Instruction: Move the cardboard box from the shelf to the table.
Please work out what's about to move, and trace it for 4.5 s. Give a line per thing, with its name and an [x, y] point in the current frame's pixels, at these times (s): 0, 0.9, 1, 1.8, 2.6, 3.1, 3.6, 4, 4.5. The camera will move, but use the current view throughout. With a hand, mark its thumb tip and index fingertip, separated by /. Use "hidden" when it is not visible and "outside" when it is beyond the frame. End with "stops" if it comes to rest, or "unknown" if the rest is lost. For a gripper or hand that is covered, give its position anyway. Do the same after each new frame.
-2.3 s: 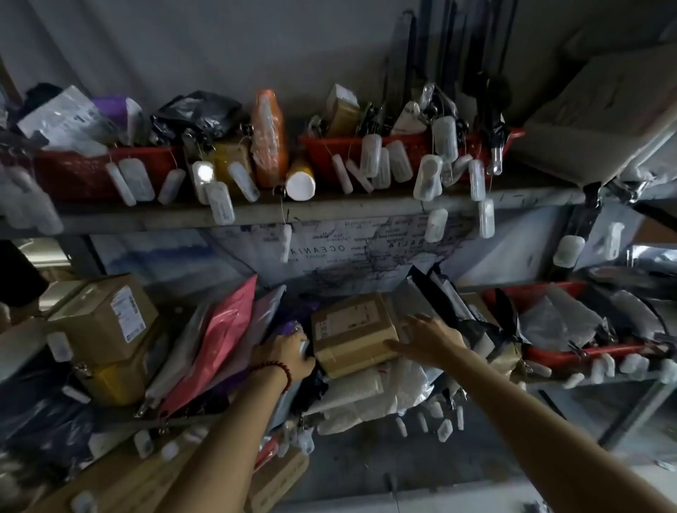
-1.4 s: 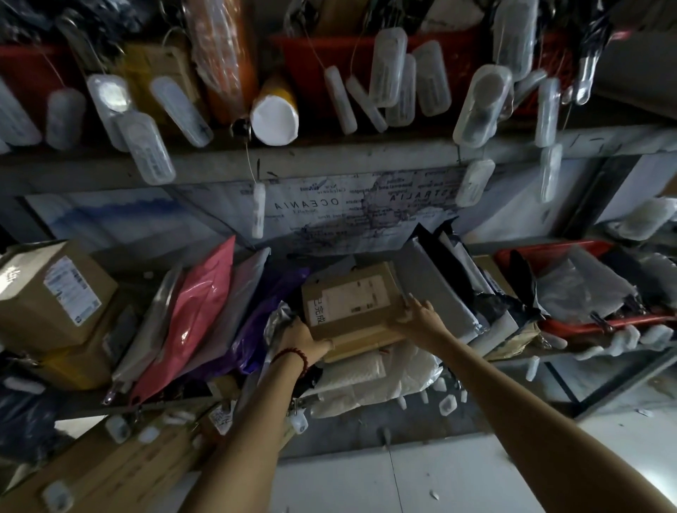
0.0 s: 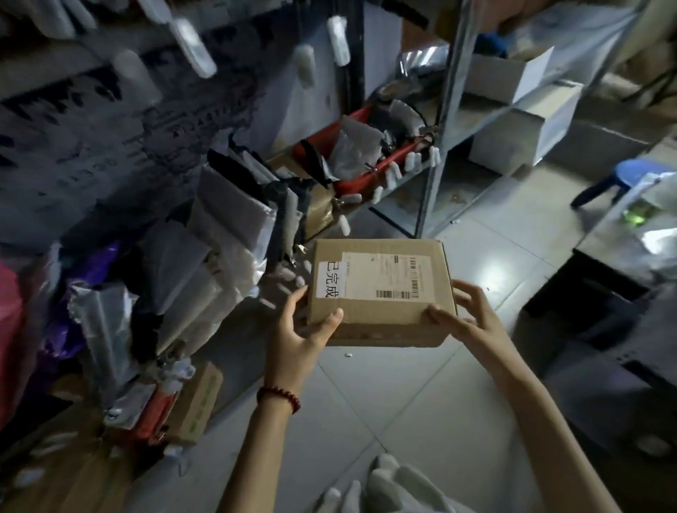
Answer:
brown cardboard box with white label: [381, 291] [485, 194] [503, 187] [595, 115] [658, 51] outside outside outside [619, 4]
left hand: [340, 314]/[314, 284] [451, 171]/[442, 161] [469, 162]/[462, 150] [571, 93]/[558, 85] [634, 37]/[626, 28] outside outside outside outside
right hand: [435, 310]/[442, 278] [521, 205]/[554, 202] [540, 191]/[578, 192] [631, 110]/[656, 109] outside outside outside outside outside

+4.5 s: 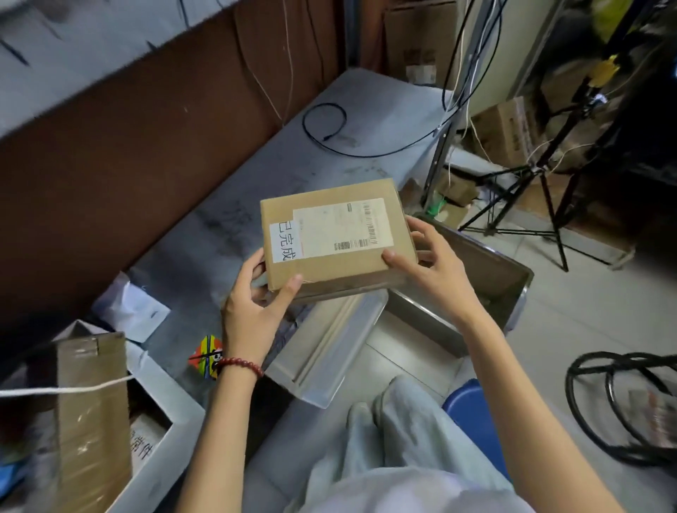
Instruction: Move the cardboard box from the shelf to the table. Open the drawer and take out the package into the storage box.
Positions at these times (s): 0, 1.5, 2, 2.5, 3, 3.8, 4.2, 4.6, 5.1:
brown cardboard box with white label: [337, 239] [271, 254] stops
translucent ribbed drawer flap: [347, 349] [347, 349] [347, 349] [347, 349] [347, 349] [347, 349] [348, 335] [364, 344] [392, 355]
left hand: [297, 276]/[270, 246] [287, 296]/[262, 285] [339, 347]/[322, 343] [356, 354]/[344, 348] [364, 358]/[350, 355] [361, 366]/[345, 370] [357, 376]/[344, 393] [367, 394]/[337, 421] [385, 404]/[344, 417]
right hand: [387, 250]/[402, 213] [327, 250]/[321, 233] [356, 306]/[346, 294] [360, 329]/[353, 320] [365, 342]/[357, 333] [367, 346]/[367, 331] [372, 341]/[375, 332] [388, 348]/[394, 335] [409, 348]/[417, 319]

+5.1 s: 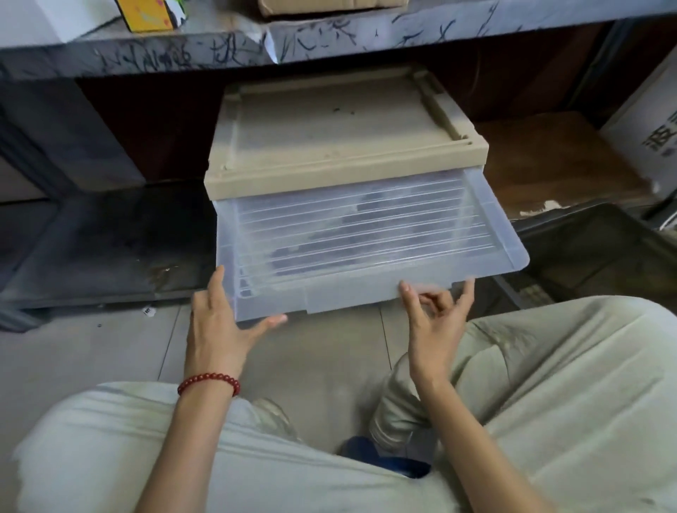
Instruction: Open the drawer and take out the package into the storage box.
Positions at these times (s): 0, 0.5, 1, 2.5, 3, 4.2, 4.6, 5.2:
translucent ribbed drawer flap: [362, 239] [351, 199] [345, 188] [351, 187] stops
white padded mailer with red-marked label: hidden [281, 241] [281, 241] [319, 228] [324, 236] [310, 275] [310, 276] [335, 257]
left hand: [288, 316]/[220, 262] [265, 231]/[224, 207] [265, 194]/[224, 187] [312, 268]/[285, 234] [312, 285]/[276, 240] [251, 318]/[244, 285] [252, 287]/[247, 279] [297, 245]/[252, 212]
right hand: [407, 286]/[470, 267] [390, 218]/[430, 206] [376, 183]/[415, 181] [371, 227]/[376, 226] [380, 231]/[383, 218] [369, 270]/[366, 252] [371, 271]/[364, 269] [376, 240]/[394, 211]

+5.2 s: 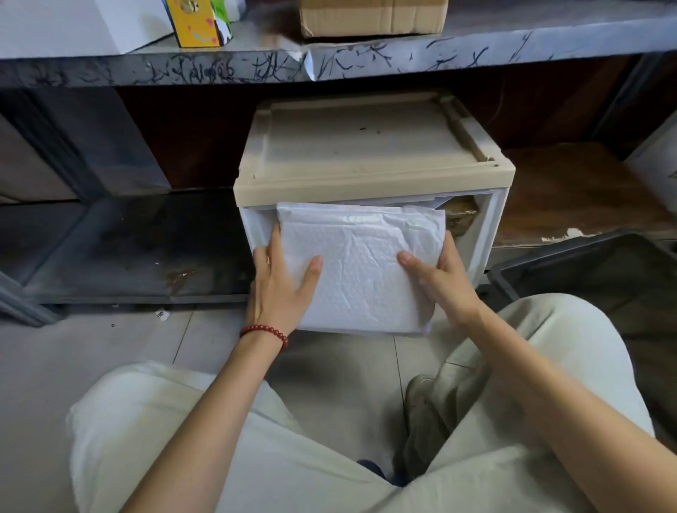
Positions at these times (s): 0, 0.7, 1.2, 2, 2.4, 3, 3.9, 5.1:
white padded mailer with red-marked label: [360, 268] [672, 191] [648, 340] [556, 350] [543, 363] stops
white bubble mailer: [336, 226] [336, 226] [336, 226] [336, 226] [336, 226] [336, 226] [336, 226] [348, 249]
gray translucent storage bin: [603, 291] [603, 291] [603, 291] outside [659, 393] [569, 309] stops
left hand: [321, 254]/[279, 219] [604, 172]/[572, 111] [569, 293]/[561, 255] [534, 295]/[541, 265] [521, 271]/[533, 245] [425, 274]/[424, 252] [326, 258]/[316, 234] [324, 295]/[320, 268]
right hand: [400, 254]/[419, 227] outside outside [572, 365]/[578, 384] [537, 350]/[552, 365] [502, 285]/[520, 271] [392, 249]/[404, 218] [400, 245]/[402, 236]

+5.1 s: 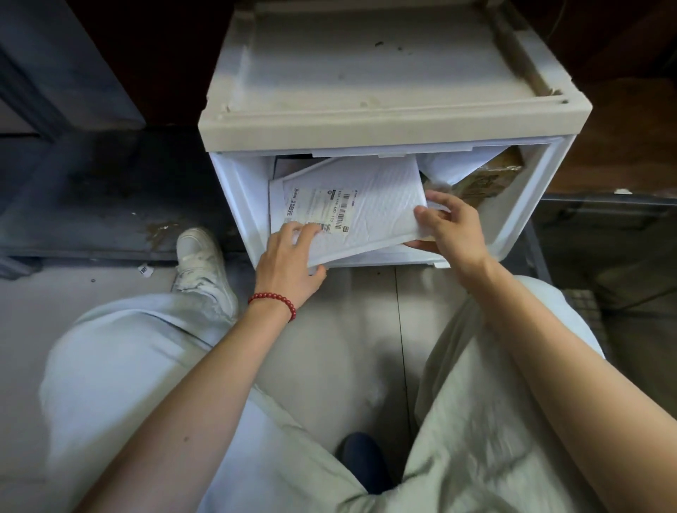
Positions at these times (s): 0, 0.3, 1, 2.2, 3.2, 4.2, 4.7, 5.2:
white bubble mailer: [351, 208] [352, 214] [345, 218] [378, 247] outside [617, 362] stops
thin pale plastic mailer: [457, 166] [457, 166] [457, 166] [457, 166] [457, 166] [457, 166] [457, 166] [340, 354]
left hand: [320, 266]/[317, 233] [311, 272]/[310, 242] [224, 263]/[240, 245] [313, 235]/[269, 202] outside/[655, 187] [597, 239]/[586, 206] [342, 273]/[326, 247] [320, 358]/[294, 333]
right hand: [418, 209]/[421, 197] [423, 223]/[420, 211] [443, 238]/[434, 211] [461, 209]/[464, 207] outside outside [401, 244]/[423, 218] [372, 351]/[385, 330]

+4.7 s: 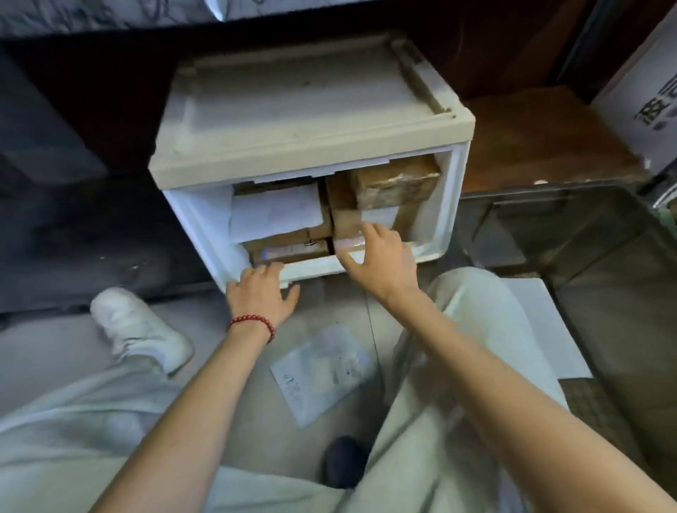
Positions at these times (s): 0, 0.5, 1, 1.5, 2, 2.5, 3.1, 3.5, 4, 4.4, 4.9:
thin pale plastic mailer: [323, 372] [311, 363] [312, 363] [317, 366] [293, 348] [298, 295] [304, 262] [278, 270] [310, 261] [473, 213] [614, 303]
left hand: [297, 283]/[281, 262] [294, 370]/[267, 350] [305, 378]/[269, 366] [298, 381]/[272, 375] [263, 358]/[242, 333] [250, 303]/[238, 288] [270, 308]/[263, 266] [239, 271]/[220, 271] [283, 250]/[232, 215] [440, 213]/[380, 156] [581, 279]/[573, 217]
right hand: [341, 249]/[358, 225] [342, 355]/[353, 334] [340, 364]/[359, 344] [353, 350]/[362, 349] [340, 331]/[340, 314] [355, 282]/[357, 269] [343, 272]/[358, 237] [338, 271]/[345, 263] [355, 247]/[374, 225] [515, 197]/[543, 175] [644, 339]/[667, 337]

